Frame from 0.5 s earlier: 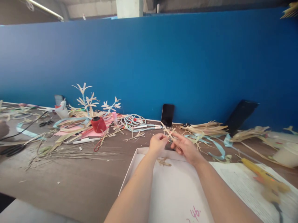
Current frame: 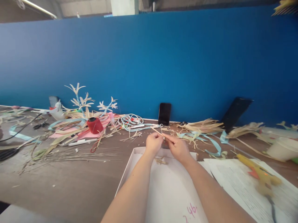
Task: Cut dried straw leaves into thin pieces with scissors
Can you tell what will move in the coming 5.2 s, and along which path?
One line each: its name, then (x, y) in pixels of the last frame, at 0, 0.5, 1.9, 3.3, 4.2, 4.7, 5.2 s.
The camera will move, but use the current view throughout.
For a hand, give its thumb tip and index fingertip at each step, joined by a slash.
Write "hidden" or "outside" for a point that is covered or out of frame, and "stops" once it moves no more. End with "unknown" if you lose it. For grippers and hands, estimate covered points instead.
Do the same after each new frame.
short pale straw strip: (166, 131) (165, 131) (164, 133) (157, 128) (159, 129) (163, 127) (178, 139)
long pale straw strip: (159, 133) (179, 123) hidden hidden hidden hidden hidden
left hand: (162, 137)/(162, 141) (163, 136)/(163, 140) (162, 137)/(164, 139) (158, 132)/(159, 133) (160, 132)/(162, 134) (163, 131)/(164, 133) (174, 143)/(175, 146)
right hand: (168, 140)/(162, 134) (183, 133)/(182, 127) unknown

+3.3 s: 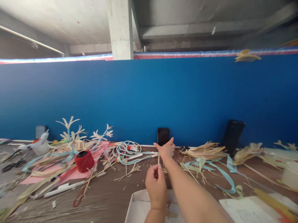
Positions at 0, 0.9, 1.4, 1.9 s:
short pale straw strip: (159, 160) (161, 162) (165, 160) (185, 178)
left hand: (160, 166)/(161, 167) (163, 167)/(165, 169) (166, 167)/(167, 167) (182, 185)/(184, 188)

